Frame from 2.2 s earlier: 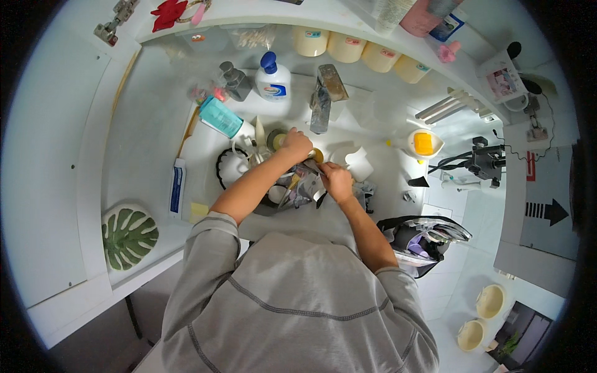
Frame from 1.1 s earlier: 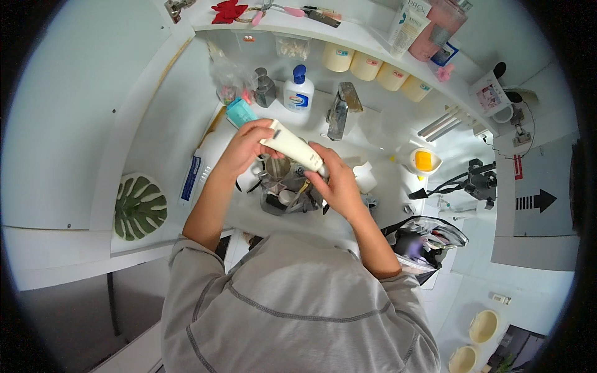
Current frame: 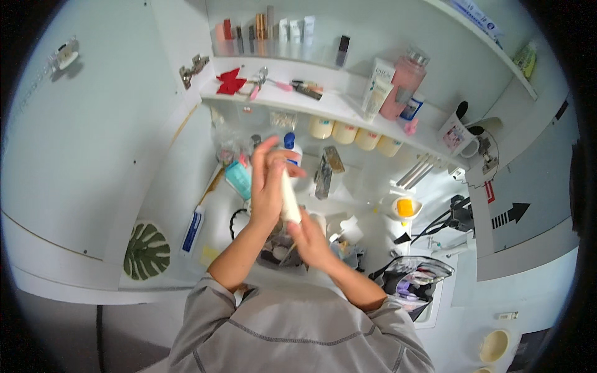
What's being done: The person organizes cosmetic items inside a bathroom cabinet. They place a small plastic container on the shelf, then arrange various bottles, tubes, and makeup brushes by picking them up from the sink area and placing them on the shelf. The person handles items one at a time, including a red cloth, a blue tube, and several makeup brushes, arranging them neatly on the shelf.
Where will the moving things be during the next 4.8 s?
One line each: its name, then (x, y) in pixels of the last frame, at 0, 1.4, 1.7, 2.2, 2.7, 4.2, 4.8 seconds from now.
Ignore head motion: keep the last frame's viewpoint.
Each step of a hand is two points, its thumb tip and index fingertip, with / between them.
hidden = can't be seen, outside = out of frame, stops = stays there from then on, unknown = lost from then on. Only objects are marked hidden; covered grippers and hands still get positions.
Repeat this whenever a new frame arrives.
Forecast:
cream cosmetic tube: (289, 198) (344, 14) (325, 24) stops
left hand: (283, 163)/(281, 142) (288, 151)/(290, 126) (280, 162)/(285, 141) (281, 165)/(288, 148) (279, 167)/(287, 152) (303, 209)/(313, 194) (290, 207)/(300, 199)
right hand: (289, 221)/(289, 213) (347, 4)/outside (326, 11)/(334, 4) (332, 15)/(331, 6) (335, 11)/(337, 0) (399, 85)/(402, 76) (390, 89)/(393, 79)

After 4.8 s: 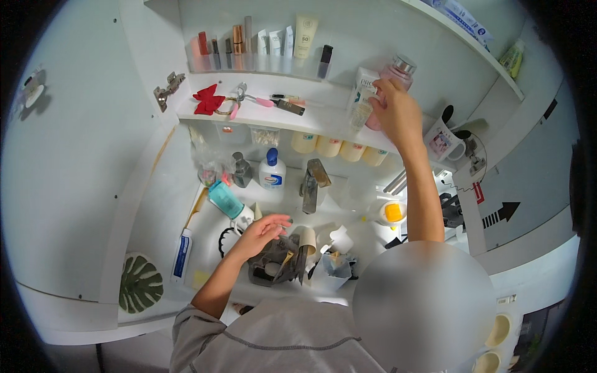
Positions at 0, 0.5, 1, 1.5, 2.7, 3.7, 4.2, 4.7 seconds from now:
cream cosmetic tube: (304, 37) (304, 37) (304, 37) hidden hidden (306, 37) (387, 54) (424, 151)
left hand: (279, 228)/(288, 218) (275, 233)/(283, 223) (290, 254)/(297, 244) (292, 279)/(294, 269) (303, 278)/(306, 272) (279, 266)/(276, 258) (280, 262)/(276, 254) (283, 261)/(277, 256)
right hand: (374, 100)/(377, 89) (362, 209)/(361, 201) (443, 270)/(450, 271) (447, 294)/(451, 295) (367, 314)/(371, 312) (311, 23)/(320, 12) (407, 58)/(407, 51) (428, 169)/(426, 161)

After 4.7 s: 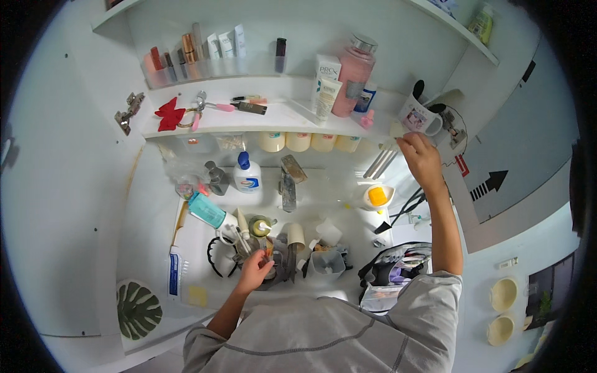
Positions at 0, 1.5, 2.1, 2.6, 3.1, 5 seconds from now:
gold flat makeup brush: (268, 251) (229, 221) (205, 266) (249, 265) (249, 263) (225, 208)
left hand: (272, 263)/(266, 259) (233, 233)/(238, 222) (218, 273)/(218, 271) (249, 274)/(243, 268) (246, 272)/(242, 268) (239, 218)/(240, 219)
right hand: (406, 149)/(402, 142) (292, 118)/(285, 114) (269, 266)/(268, 265) (276, 281)/(271, 275) (271, 270)/(262, 264) (288, 189)/(277, 195)

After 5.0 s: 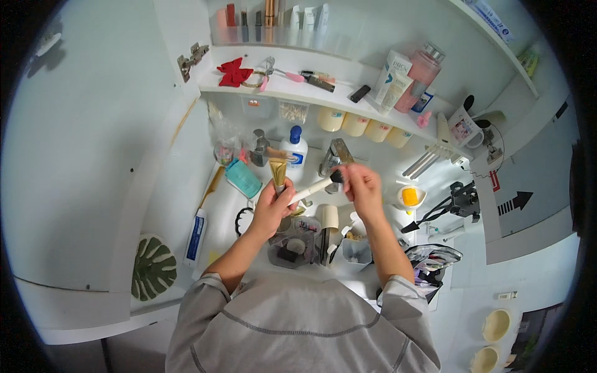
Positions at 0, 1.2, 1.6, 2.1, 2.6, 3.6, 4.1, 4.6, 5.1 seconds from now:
gold flat makeup brush: (278, 174) (250, 185) (255, 186) (300, 139) (313, 113) (375, 24) (356, 21) stops
white-handled blush brush: (315, 187) (337, 18) (342, 16) stops
left hand: (291, 187)/(290, 188) (255, 192)/(264, 200) (260, 194)/(269, 200) (292, 154)/(304, 155) (305, 128)/(319, 124) (310, 97)/(334, 103) (284, 129)/(304, 133) (271, 138)/(292, 143) (274, 140)/(295, 145)
right hand: (346, 167)/(334, 171) (338, 15)/(348, 9) (353, 24)/(364, 15) (295, 147)/(288, 134) (308, 117)/(297, 113) (379, 14)/(376, 15) (359, 17)/(362, 18) (366, 20)/(377, 13) (355, 22)/(367, 18)

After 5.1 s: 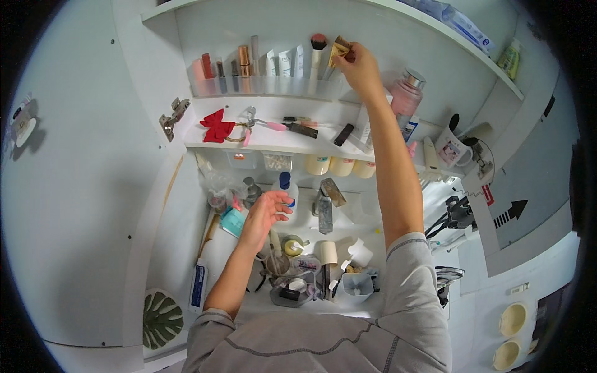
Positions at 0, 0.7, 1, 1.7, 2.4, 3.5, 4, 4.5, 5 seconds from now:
small round white jar: (297, 285) (297, 285) (297, 285) (299, 284) (282, 297) (265, 287) (271, 293) (290, 279) (299, 282)
left hand: (263, 194)/(284, 195) (256, 210)/(273, 210) (249, 257)/(253, 255) (290, 288)/(294, 278) (273, 295)/(273, 293) (262, 292)/(255, 287) (267, 298)/(262, 293) (285, 287)/(286, 280) (293, 296)/(295, 293)
right hand: (332, 59)/(343, 52) (368, 67)/(386, 43) (323, 249)/(320, 243) (306, 306)/(306, 304) (302, 294)/(300, 292) (291, 288)/(289, 283) (308, 295)/(315, 292) (305, 291)/(307, 290) (312, 293)/(310, 291)

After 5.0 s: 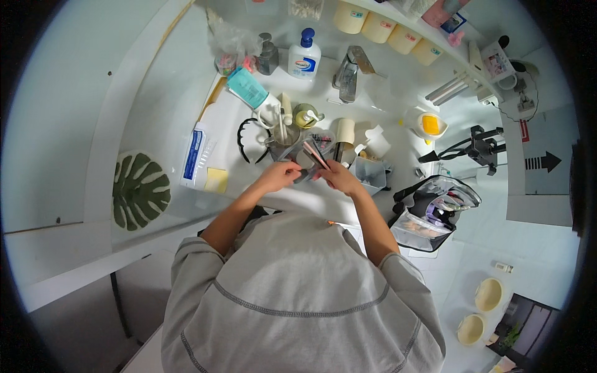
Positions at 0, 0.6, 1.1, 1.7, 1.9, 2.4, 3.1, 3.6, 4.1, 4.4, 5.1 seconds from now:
thin black makeup brush: (316, 153) (324, 107) (330, 88) (310, 77) (326, 83) (342, 64) outside outside outside outside outside
slim pink makeup pencil: (314, 156) (332, 105) (341, 91) (370, 87) (329, 86) (332, 96) (296, 78) (294, 84) stops
gray makeup pencil: (312, 159) (325, 118) (331, 101) (313, 86) (329, 96) (328, 75) (286, 80) (285, 83) stops
left hand: (298, 174)/(299, 171) (332, 108)/(351, 102) (341, 89)/(360, 85) (318, 68)/(327, 88) (337, 85)/(341, 107) (346, 68)/(348, 90) (294, 57)/(319, 61) (293, 65)/(314, 73) (291, 68)/(311, 74) stops
right hand: (319, 172)/(317, 171) (342, 134)/(324, 126) (346, 124)/(333, 115) (366, 112)/(356, 114) (340, 110)/(329, 115) (364, 46)/(356, 40) unknown

